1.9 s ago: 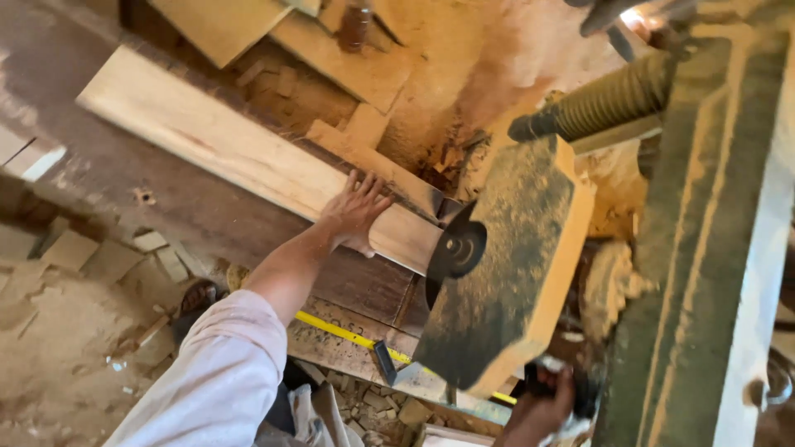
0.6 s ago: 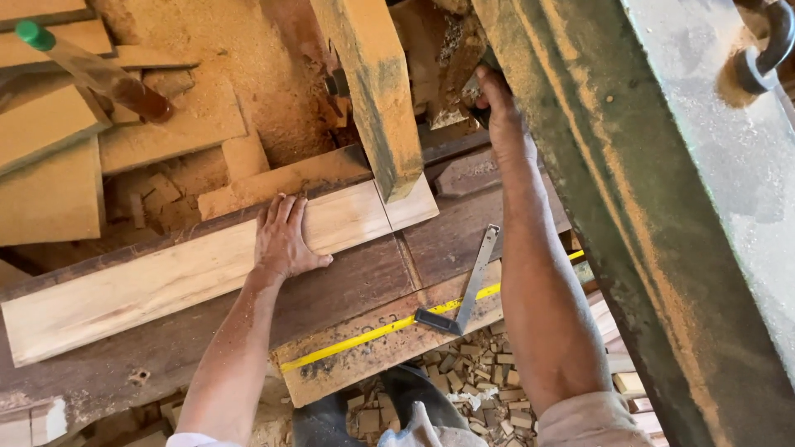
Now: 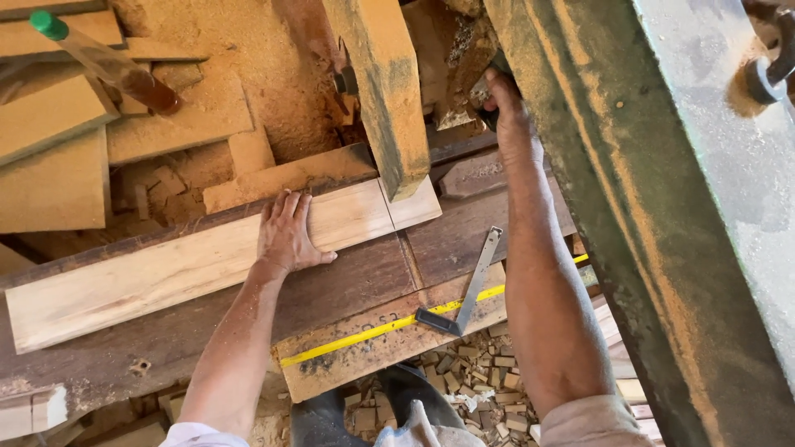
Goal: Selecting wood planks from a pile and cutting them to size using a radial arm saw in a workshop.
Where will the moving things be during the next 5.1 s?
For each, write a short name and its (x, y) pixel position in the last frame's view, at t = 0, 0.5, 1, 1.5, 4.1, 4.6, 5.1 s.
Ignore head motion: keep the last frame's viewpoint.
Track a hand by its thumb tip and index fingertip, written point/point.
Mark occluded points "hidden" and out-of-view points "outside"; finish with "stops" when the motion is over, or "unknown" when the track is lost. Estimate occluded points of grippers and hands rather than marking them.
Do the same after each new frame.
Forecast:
light wooden plank: (230, 258) (219, 255) (242, 252) (226, 257) (286, 289) (299, 286) (237, 310)
radial arm saw head with dusty blade guard: (383, 68) (374, 66) (373, 56) (397, 103) (367, 54) stops
left hand: (336, 259)/(307, 192) (331, 260)/(305, 199) (336, 263)/(308, 199) (330, 249)/(309, 197) (302, 249)/(282, 246) (76, 280)/(37, 286) (291, 326)/(254, 270)
right hand: (491, 78)/(484, 74) (489, 84)/(489, 68) (502, 120)/(492, 108) (534, 173)/(524, 157) unknown

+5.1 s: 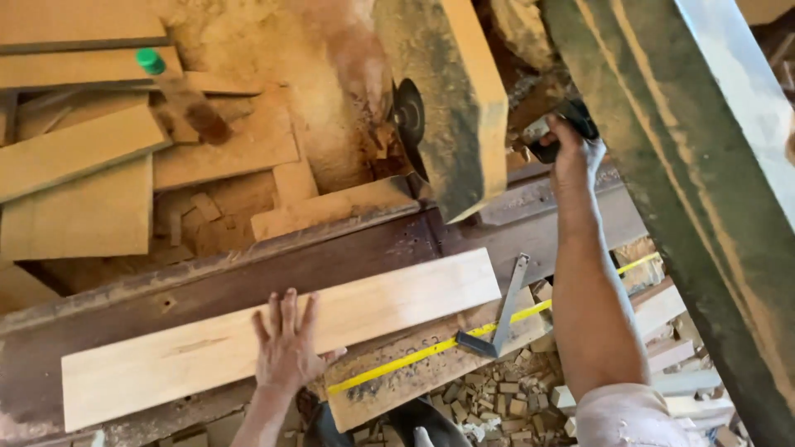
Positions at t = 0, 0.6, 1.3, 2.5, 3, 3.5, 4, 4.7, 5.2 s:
light wooden plank: (288, 335) (278, 287) (295, 277) (289, 279) (271, 277) (266, 279) (259, 283) (267, 281) (288, 274)
radial arm saw head with dusty blade guard: (445, 93) (445, 102) (442, 101) (458, 128) (458, 149) (471, 164) (490, 197) (479, 167) (437, 88)
left hand: (343, 350)/(313, 293) (322, 309)/(297, 242) (333, 305)/(305, 240) (387, 291)/(363, 230) (383, 287)/(358, 227) (387, 283)/(357, 220) (387, 285)/(358, 222) (370, 275)/(363, 219) (386, 283)/(359, 221)
right hand: (552, 116)/(556, 120) (543, 121)/(530, 115) (544, 121)/(527, 112) (579, 148)/(579, 161) (580, 169)/(581, 182) (590, 198)/(596, 195) (615, 236)/(616, 242) (589, 207)/(587, 216) (537, 127)/(526, 121)

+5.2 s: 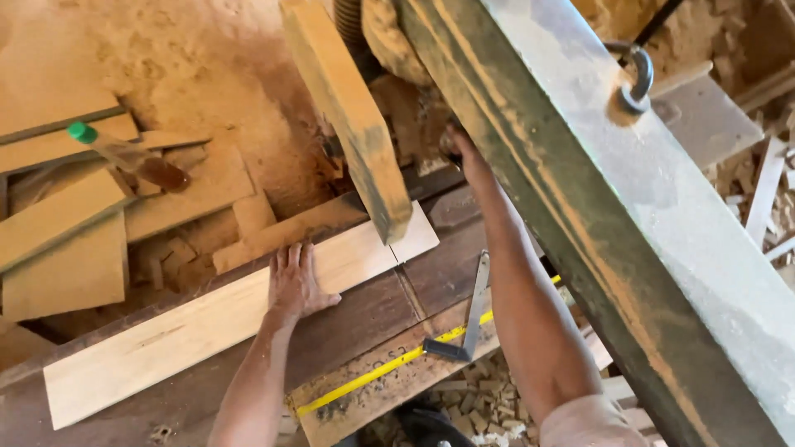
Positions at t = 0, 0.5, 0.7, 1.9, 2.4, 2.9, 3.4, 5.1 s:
light wooden plank: (246, 310) (255, 308) (258, 308) (233, 321) (228, 324) (222, 323) (220, 323) (291, 407)
radial arm saw head with dusty blade guard: (350, 112) (349, 117) (356, 123) (378, 157) (401, 182) (454, 224) (402, 159) (341, 107)
left hand: (343, 307)/(310, 249) (340, 308)/(309, 252) (341, 304)/(308, 247) (334, 318)/(306, 264) (333, 311)/(300, 252) (335, 312)/(303, 255) (331, 314)/(302, 256) outside/(289, 407)
right hand: (452, 132)/(449, 126) (449, 126)/(444, 118) (454, 122)/(447, 115) (483, 169)/(483, 185) (507, 208)/(516, 205) (577, 250)/(571, 268) (509, 183)/(509, 194) unknown

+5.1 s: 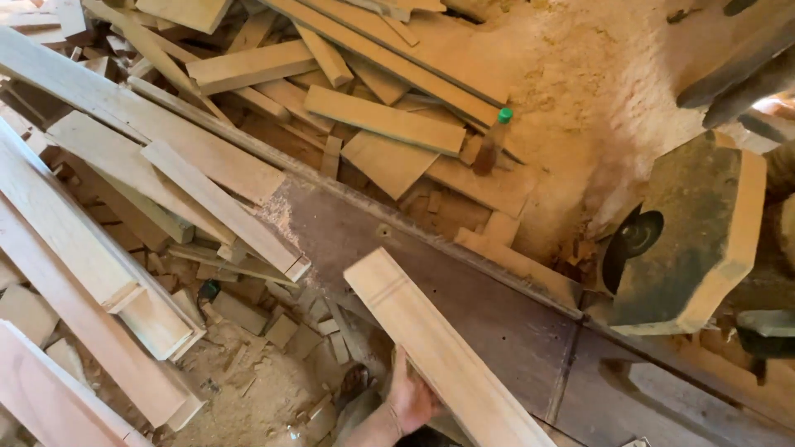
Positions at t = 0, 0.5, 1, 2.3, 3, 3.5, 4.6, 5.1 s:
light wooden plank: (453, 366) (473, 376) hidden (455, 279) (464, 283) (463, 282) (467, 285) (457, 282)
radial arm saw head with dusty blade guard: (689, 236) (689, 236) (689, 236) (667, 261) (654, 264) (656, 266) (660, 265) (678, 266)
left hand: (396, 344)/(445, 362) (444, 270)/(441, 258) (325, 217)/(321, 215) (466, 322)/(484, 267) (473, 326)/(491, 271) (472, 327)/(489, 271) (489, 337)/(507, 275) (498, 339)/(517, 281)

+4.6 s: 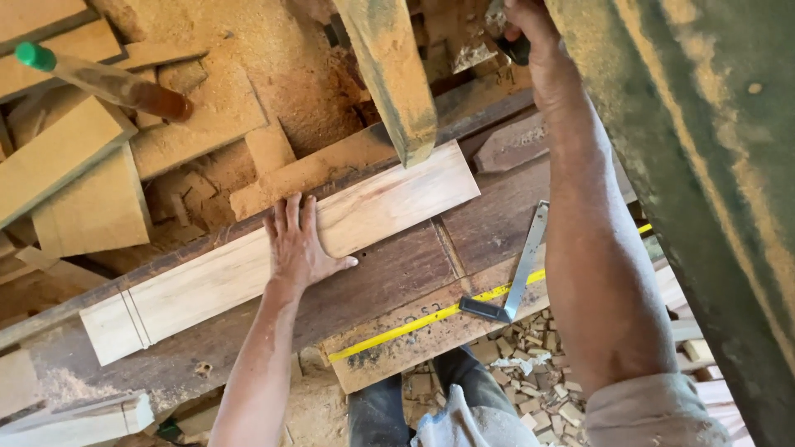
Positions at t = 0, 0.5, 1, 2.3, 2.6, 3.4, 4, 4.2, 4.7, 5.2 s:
light wooden plank: (283, 251) (272, 259) (263, 266) (249, 266) (248, 267) (245, 261) (261, 326) (256, 302) (268, 264) (277, 253)
radial arm saw head with dusty blade guard: (383, 47) (409, 26) (425, 55) (484, 110) (502, 138) (439, 41) outside outside (394, 22) (398, 33)
left hand: (356, 265)/(310, 195) (359, 264)/(321, 194) (357, 267)/(318, 199) (358, 260)/(317, 193) (357, 262)/(316, 196) (356, 256)/(323, 197) (353, 285)/(334, 269) (327, 265)/(297, 241) (336, 264)/(290, 214) (340, 267)/(305, 204)
right hand: (514, 9)/(511, 22) (539, 26)/(547, 38) (577, 103)/(591, 97) (652, 168)/(646, 186) (672, 199)/(655, 219) (599, 85)/(604, 96) (537, 12)/(539, 47) (534, 11)/(533, 44) (528, 16)/(522, 26) (524, 18)/(516, 4)

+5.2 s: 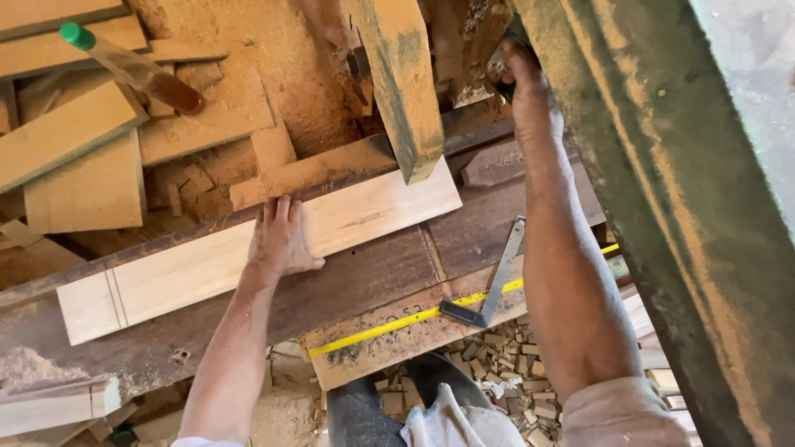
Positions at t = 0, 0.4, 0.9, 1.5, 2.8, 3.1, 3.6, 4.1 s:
light wooden plank: (262, 248) (263, 249) (262, 250) (266, 250) (241, 255) (236, 256) stops
radial arm saw head with dusty blade guard: (397, 56) (396, 61) (400, 58) (400, 59) (410, 68) (412, 85) (428, 101) (453, 128)
left hand: (322, 267)/(295, 203) (325, 266)/(298, 204) (324, 266)/(298, 200) (330, 266)/(300, 202) (344, 261)/(311, 195) (341, 260)/(309, 195) (343, 260)/(311, 195) (347, 258)/(314, 194)
right hand: (505, 51)/(500, 41) (505, 53)/(499, 45) (505, 58)/(504, 51) (511, 57)/(506, 50) (543, 114)/(558, 117) (542, 129)/(555, 116) (560, 147)/(565, 141) (586, 179)/(590, 177)

